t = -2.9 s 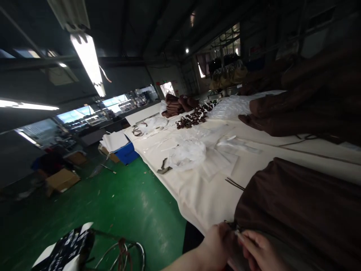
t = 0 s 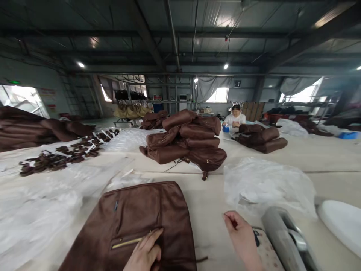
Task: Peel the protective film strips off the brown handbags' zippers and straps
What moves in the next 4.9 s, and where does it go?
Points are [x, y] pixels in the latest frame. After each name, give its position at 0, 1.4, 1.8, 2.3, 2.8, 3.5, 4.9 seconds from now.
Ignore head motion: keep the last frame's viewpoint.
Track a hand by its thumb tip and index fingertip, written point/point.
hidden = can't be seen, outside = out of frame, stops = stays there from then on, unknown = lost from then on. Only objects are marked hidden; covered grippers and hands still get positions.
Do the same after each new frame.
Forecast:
brown handbag: [138, 230] [136, 240] outside outside [116, 258] [103, 269] [116, 251]
long white protective strip: hidden hidden [158, 250] outside outside outside outside
left hand: [153, 264]/[162, 263] [93, 268]/[85, 252] outside/[131, 258] outside outside outside outside
right hand: [225, 217]/[225, 221] [247, 201]/[247, 204] [171, 245]/[175, 257] [147, 242]/[150, 244] [147, 256]/[157, 250] [148, 259]/[150, 258] [145, 259]/[146, 262]

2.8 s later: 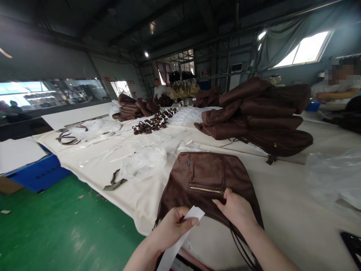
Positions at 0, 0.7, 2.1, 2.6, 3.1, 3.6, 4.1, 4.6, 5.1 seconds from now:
brown handbag: [208, 188] [214, 187] [215, 182] [212, 182] [212, 182] [214, 182] stops
long white protective strip: [180, 237] [185, 245] [202, 237] [202, 231] [203, 229] [201, 230] [202, 226] [201, 225] [208, 223]
left hand: [200, 220]/[197, 228] [204, 225]/[197, 228] [213, 214]/[211, 218] [214, 204]/[212, 212] [213, 201]/[212, 209] [214, 199]/[213, 207] [215, 195]/[217, 200] [215, 194]/[216, 199] [218, 192]/[214, 202]
right hand: [218, 199]/[225, 199] [227, 199]/[226, 200] [223, 199]/[221, 201] [225, 192]/[221, 198] [222, 196]/[223, 192] [224, 197]/[217, 194] [227, 199]/[219, 191] [226, 200]/[218, 191] [223, 195]/[222, 202]

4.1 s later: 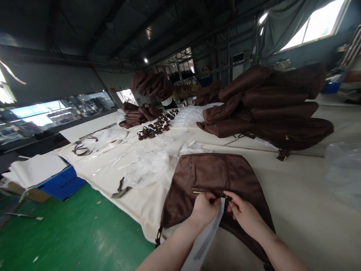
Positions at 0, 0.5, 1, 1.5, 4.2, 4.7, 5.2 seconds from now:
long white protective strip: [206, 235] [204, 234] [212, 232] [221, 199] hidden [221, 199] [219, 199]
right hand: [231, 204]/[223, 194] [231, 205]/[222, 196] [227, 200]/[227, 207] [223, 198]/[223, 206] unknown

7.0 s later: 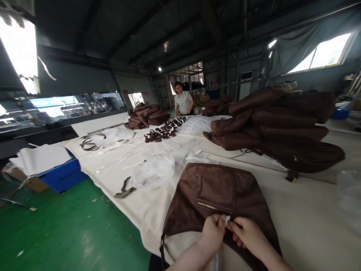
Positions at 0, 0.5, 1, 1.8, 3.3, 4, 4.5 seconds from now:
long white protective strip: [226, 222] [228, 221] [191, 258] [211, 252] [237, 244] [237, 244] hidden
left hand: [227, 213]/[230, 229] [222, 226]/[227, 217] [223, 232]/[226, 218] [222, 229]/[222, 232] [167, 194]/[169, 198] stops
right hand: [228, 222]/[230, 232] [232, 215]/[231, 230] [229, 220]/[234, 235] [223, 223]/[225, 235] [267, 207]/[272, 210] [256, 214]/[249, 212] unknown

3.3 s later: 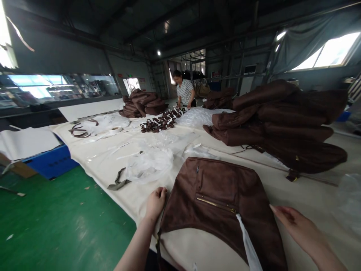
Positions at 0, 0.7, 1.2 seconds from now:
right hand: [270, 206]/[273, 210] [261, 215]/[253, 212] unknown

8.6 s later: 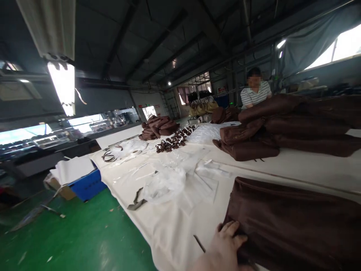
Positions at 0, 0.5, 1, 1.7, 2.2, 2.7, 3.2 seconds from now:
brown handbag: [296, 230] [271, 233] [262, 234] [249, 235] [250, 223] [247, 227] [250, 229]
small white protective piece: hidden hidden hidden outside [268, 244] [258, 247] [265, 247]
left hand: outside/[250, 237] [209, 244]/[225, 231] unknown

